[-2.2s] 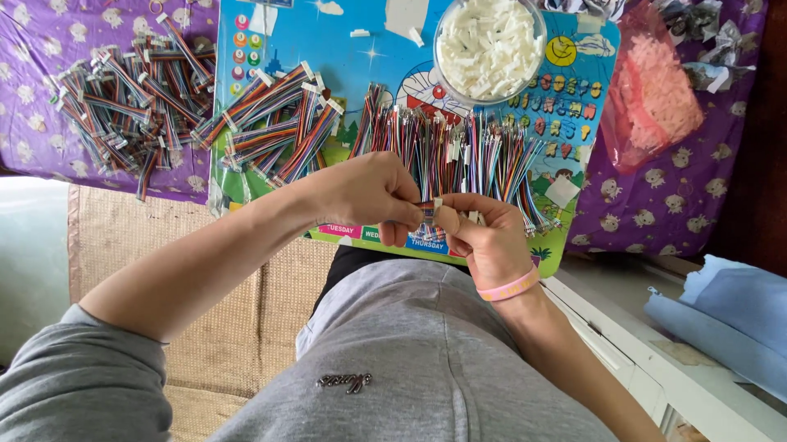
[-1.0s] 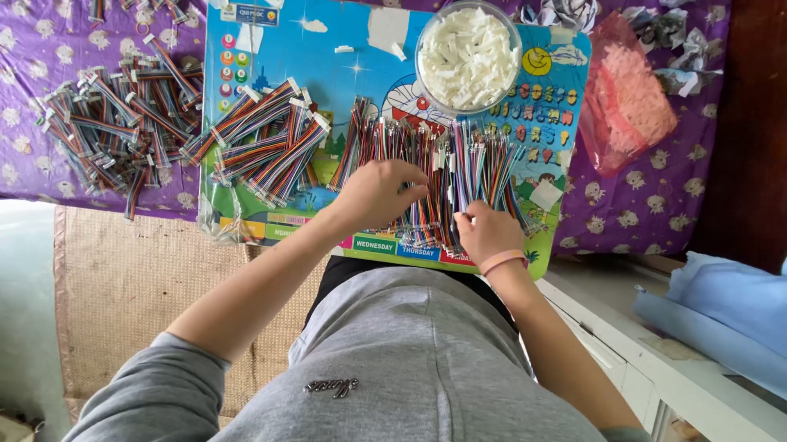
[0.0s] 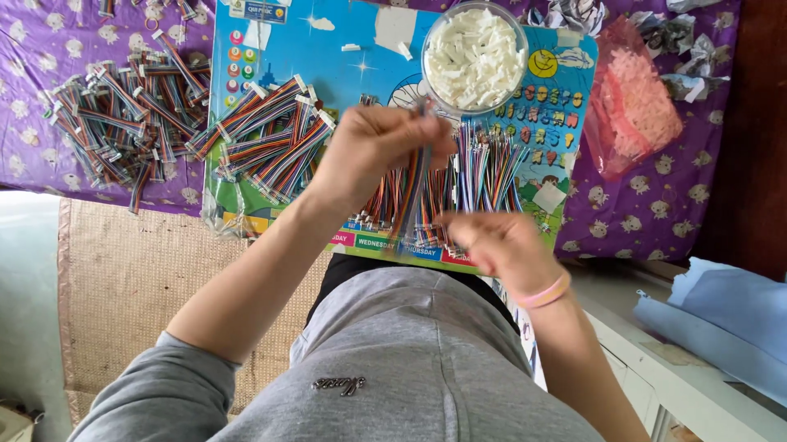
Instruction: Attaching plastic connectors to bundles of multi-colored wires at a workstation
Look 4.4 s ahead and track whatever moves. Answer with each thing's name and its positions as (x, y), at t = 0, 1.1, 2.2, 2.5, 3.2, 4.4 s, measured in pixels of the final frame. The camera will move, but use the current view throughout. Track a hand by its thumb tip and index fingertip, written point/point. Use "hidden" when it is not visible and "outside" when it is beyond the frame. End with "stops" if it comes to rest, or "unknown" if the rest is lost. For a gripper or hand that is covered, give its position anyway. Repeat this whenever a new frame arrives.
multi-colored wire bundle: (414, 178) (398, 236) (399, 229) (391, 232) (382, 234) (385, 239)
left hand: (438, 123)/(445, 139) (457, 210)/(456, 225) (434, 195)/(443, 202) (428, 197)/(437, 208) (432, 202)/(435, 218) (437, 229)/(439, 234)
right hand: (457, 226)/(442, 238) (456, 176)/(438, 170) (447, 173)/(438, 180) (442, 176)/(432, 187) (441, 182)/(434, 196) (443, 203)/(426, 185)

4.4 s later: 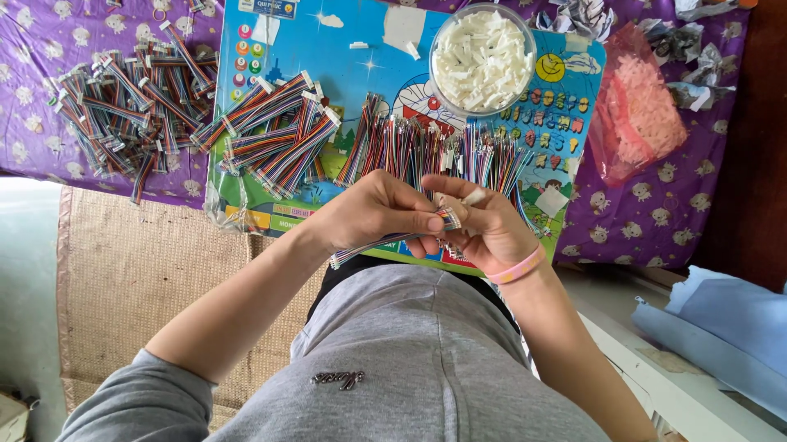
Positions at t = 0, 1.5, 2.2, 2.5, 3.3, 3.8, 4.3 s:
multi-colored wire bundle: (387, 238) (372, 227) (368, 234) (362, 235) (363, 240) (408, 205) (403, 218)
white plastic connector: (451, 217) (449, 213) (444, 217) (442, 216) (429, 221) (436, 203) (437, 206)
white plastic connector: (473, 196) (498, 204) (495, 205) (495, 205) (460, 223) (467, 213) (472, 208)
left hand: (440, 230)/(441, 235) (431, 228)/(434, 229) (427, 227)/(427, 238) (425, 225)/(424, 238) (412, 226)/(416, 242) (421, 213)/(409, 231) (421, 189)/(430, 191)
right hand: (446, 205)/(429, 186) (467, 220)/(453, 206) (452, 220)/(446, 212) (449, 219)/(447, 211) (428, 225)/(432, 216) (436, 208)/(438, 200) (441, 208)/(440, 200)

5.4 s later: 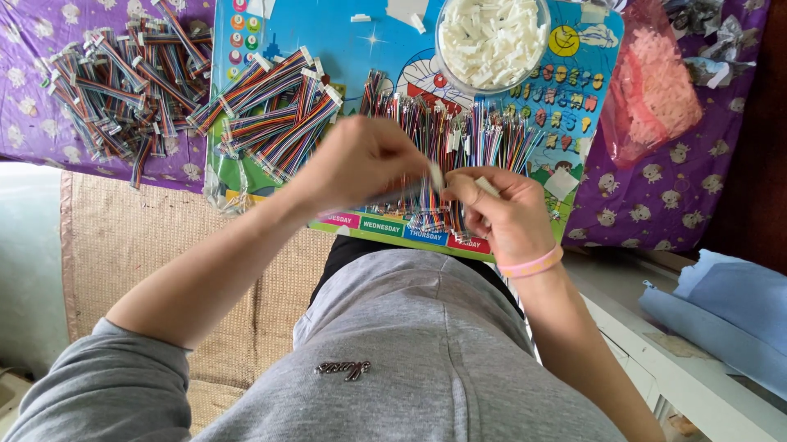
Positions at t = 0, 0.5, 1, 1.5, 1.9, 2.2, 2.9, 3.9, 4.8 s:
multi-colored wire bundle: hidden hidden (420, 174) (452, 157) (458, 124) (457, 116) (452, 117) (415, 157) (398, 232)
white plastic connector: (487, 187) hidden hidden hidden (485, 205) (492, 200) (492, 205) (474, 228) (499, 183)
left hand: (427, 158)/(423, 173) (416, 183)/(414, 188) (410, 178)/(411, 196) (450, 158)/(442, 169) (457, 183)/(453, 198) (463, 185)/(473, 189) (470, 180)/(469, 207) (410, 96)/(424, 107) (453, 196)/(448, 209)
right hand: (451, 180)/(446, 177) (430, 199)/(434, 203) (430, 189)/(428, 196) (442, 202)/(436, 214) (444, 201)/(447, 220) (452, 202)/(455, 212) (457, 206)/(461, 215) (437, 231)/(435, 240) (452, 170)/(452, 173)

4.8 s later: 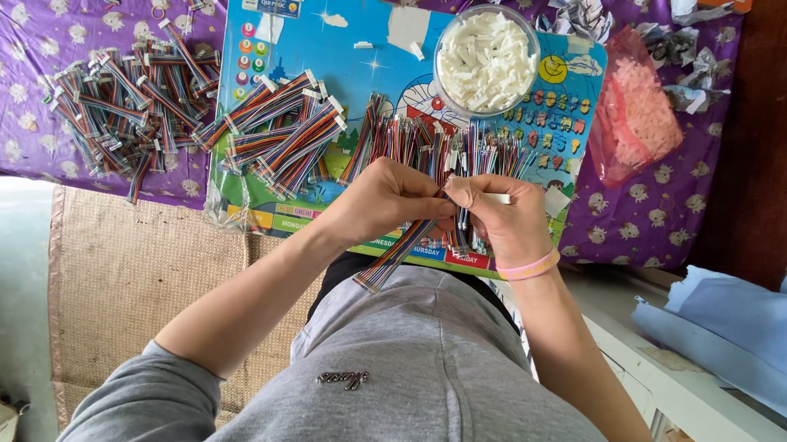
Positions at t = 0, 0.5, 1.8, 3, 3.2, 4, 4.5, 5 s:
left hand: (454, 211)/(449, 223) (453, 212)/(449, 227) (441, 208)/(441, 220) (435, 209)/(434, 219) (433, 211)/(430, 219) (445, 210)/(444, 219) (449, 200)/(451, 206) (448, 196)/(448, 206)
right hand: (451, 186)/(451, 189) (463, 185)/(455, 190) (459, 187)/(447, 183) (443, 173)/(463, 227) (445, 173)/(467, 229) (450, 170)/(450, 217) (473, 172)/(449, 195) (465, 187)/(456, 189)

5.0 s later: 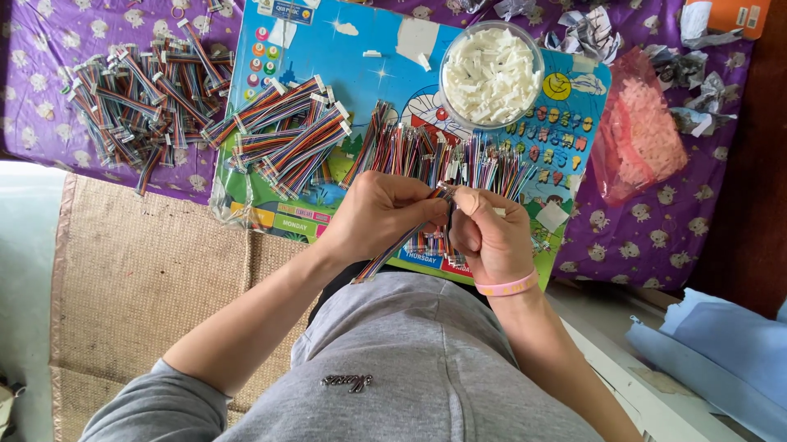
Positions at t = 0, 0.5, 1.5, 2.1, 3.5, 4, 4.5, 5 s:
multi-colored wire bundle: (398, 242) (400, 245) (400, 247) (388, 237) (376, 219) stops
white plastic connector: (497, 211) (496, 208) (496, 209) (446, 200) (450, 205) stops
left hand: (442, 205)/(442, 214) (436, 207)/(437, 219) (452, 210)/(456, 221) (437, 213)/(438, 221) (435, 216)/(436, 218) (430, 222)/(432, 222) stops
right hand: (461, 197)/(453, 198) (462, 194)/(445, 207) (454, 180)/(435, 186) (462, 201)/(437, 183) (465, 212)/(451, 196) (463, 214)/(449, 196) (459, 220)/(446, 202) (455, 218)/(451, 205)

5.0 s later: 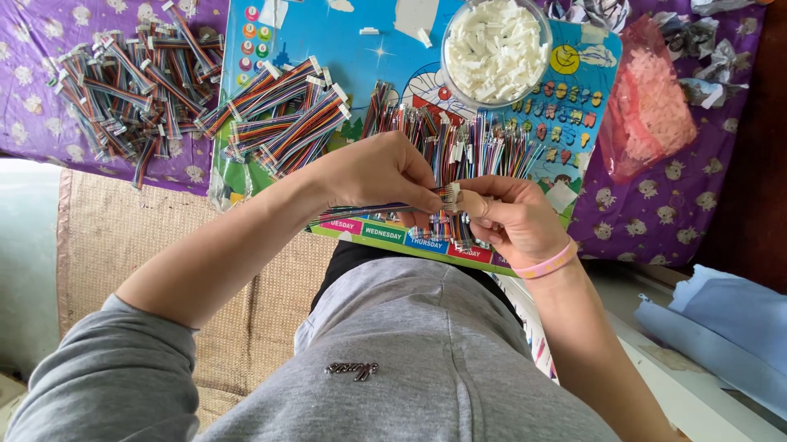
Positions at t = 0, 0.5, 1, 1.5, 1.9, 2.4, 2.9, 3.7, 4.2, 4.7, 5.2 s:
multi-colored wire bundle: (379, 210) (375, 214) (370, 222) (369, 222) (377, 219) (380, 218) (415, 187) hidden hidden hidden hidden
multi-colored wire bundle: hidden hidden hidden hidden hidden hidden hidden hidden (424, 177) (434, 138) (423, 168)
white plastic connector: (453, 194) (447, 196) (447, 208) (444, 205) (445, 197) (439, 207) (444, 187) hidden hidden hidden hidden
left hand: (438, 206)/(439, 213) (435, 205)/(435, 214) (431, 212)/(431, 226) (427, 210)/(434, 224) (431, 198)/(427, 211) (424, 206)/(424, 228) (428, 196)/(417, 212) (431, 196)/(413, 193) (429, 176)/(428, 186) (463, 192)/(448, 221) (424, 103)/(436, 112)
right hand: (463, 202)/(458, 189) (452, 206)/(451, 193) (451, 212)/(448, 202) (447, 212)/(445, 202) (447, 203)/(446, 194) (439, 210)/(440, 202) (443, 196)/(444, 185) (438, 222)/(447, 241) (432, 225)/(425, 228) (442, 210)/(444, 219) (445, 240)/(435, 239)

